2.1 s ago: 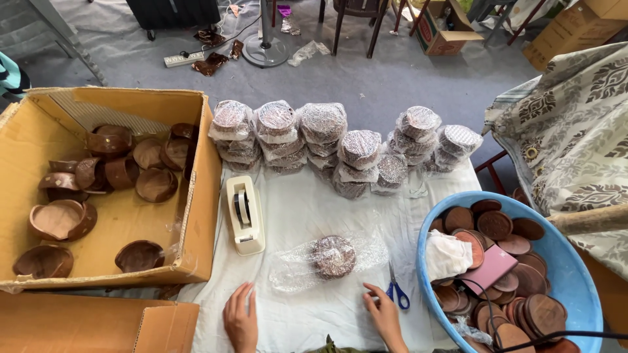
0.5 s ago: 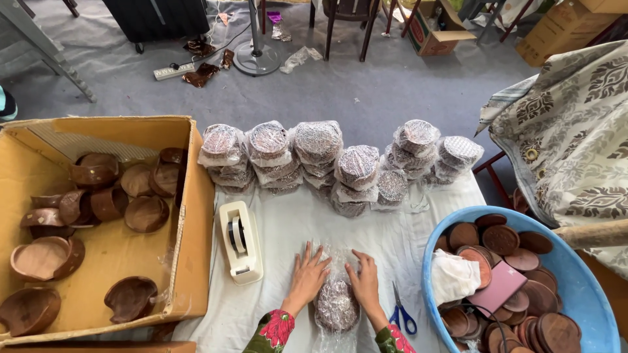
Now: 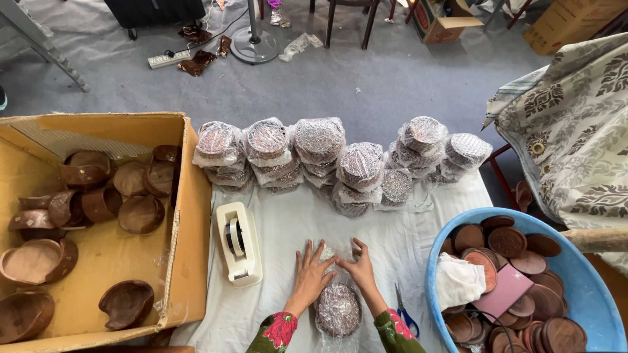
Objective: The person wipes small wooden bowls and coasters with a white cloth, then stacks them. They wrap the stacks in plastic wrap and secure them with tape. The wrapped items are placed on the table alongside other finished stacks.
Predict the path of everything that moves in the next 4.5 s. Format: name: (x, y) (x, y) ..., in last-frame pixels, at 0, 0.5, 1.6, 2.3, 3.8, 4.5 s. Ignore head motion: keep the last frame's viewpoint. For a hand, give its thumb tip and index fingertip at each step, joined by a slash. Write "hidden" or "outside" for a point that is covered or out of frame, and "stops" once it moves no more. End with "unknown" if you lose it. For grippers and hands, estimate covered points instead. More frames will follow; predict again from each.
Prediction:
stack of wooden coasters in bubble wrap: (338, 308) (338, 306) (339, 319) (338, 310) (334, 305) (325, 280)
left hand: (335, 273)/(336, 256) (330, 265)/(308, 239) (323, 304)/(331, 293) (331, 332)/(331, 314) (318, 296)/(308, 284) (329, 298)/(320, 272)
right hand: (338, 258)/(357, 238) (342, 259)/(357, 233) (353, 302)/(346, 284) (347, 328)/(341, 309) (346, 326)/(342, 307) (334, 293)/(328, 279)

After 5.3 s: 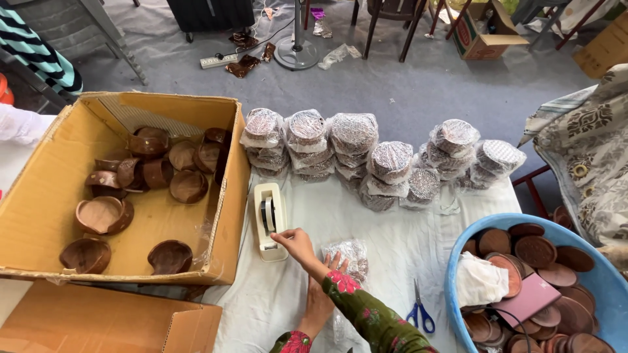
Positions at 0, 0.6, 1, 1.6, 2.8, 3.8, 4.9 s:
left hand: (346, 283)/(345, 260) (347, 286)/(345, 260) (346, 284)/(344, 260) (354, 289)/(345, 259) (357, 293)/(346, 261) (338, 282)/(338, 270) (339, 253)/(337, 250)
right hand: (272, 235)/(277, 237) (267, 235)/(271, 243) (272, 242)/(274, 248) (273, 255)/(277, 255) (282, 271)/(286, 268) (353, 271)/(345, 253) (355, 280)/(339, 259)

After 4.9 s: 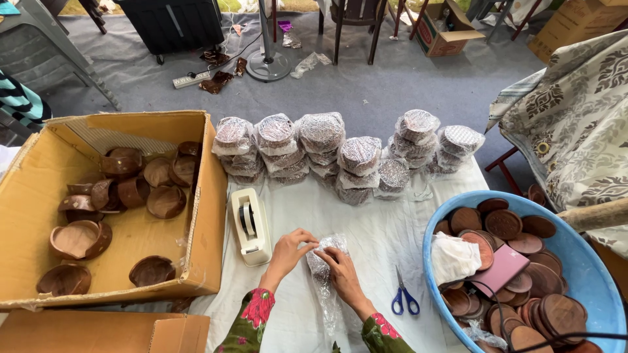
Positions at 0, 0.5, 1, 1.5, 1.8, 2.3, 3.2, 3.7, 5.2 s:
left hand: (316, 244)/(315, 242) (316, 254)/(318, 252) (313, 254)/(310, 250) (317, 255)/(315, 249) (312, 249)/(309, 244) (306, 254)/(304, 250) (318, 264)/(318, 269) (314, 257)/(314, 255) (321, 264)/(328, 249)
right hand: (336, 269)/(317, 250) (335, 269)/(320, 251) (335, 266)/(319, 248) (331, 262)/(320, 244) (332, 263)/(318, 245) (323, 263)/(318, 248) (321, 269)/(324, 265) (321, 262)/(326, 263) (332, 258)/(338, 267)

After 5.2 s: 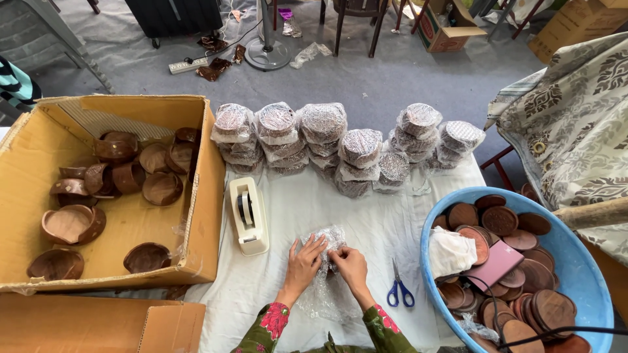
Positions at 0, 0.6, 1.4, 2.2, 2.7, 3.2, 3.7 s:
left hand: (320, 256)/(327, 242) (319, 256)/(327, 240) (319, 258)/(327, 243) (317, 259)/(328, 244) (317, 260)/(329, 243) (315, 260)/(328, 243) (318, 293)/(301, 269)
right hand: (330, 251)/(335, 260) (330, 250)/(331, 259) (336, 244)/(337, 251) (335, 249)/(349, 265) (340, 254)/(352, 262) (345, 259)/(351, 265) (341, 290)/(351, 278)

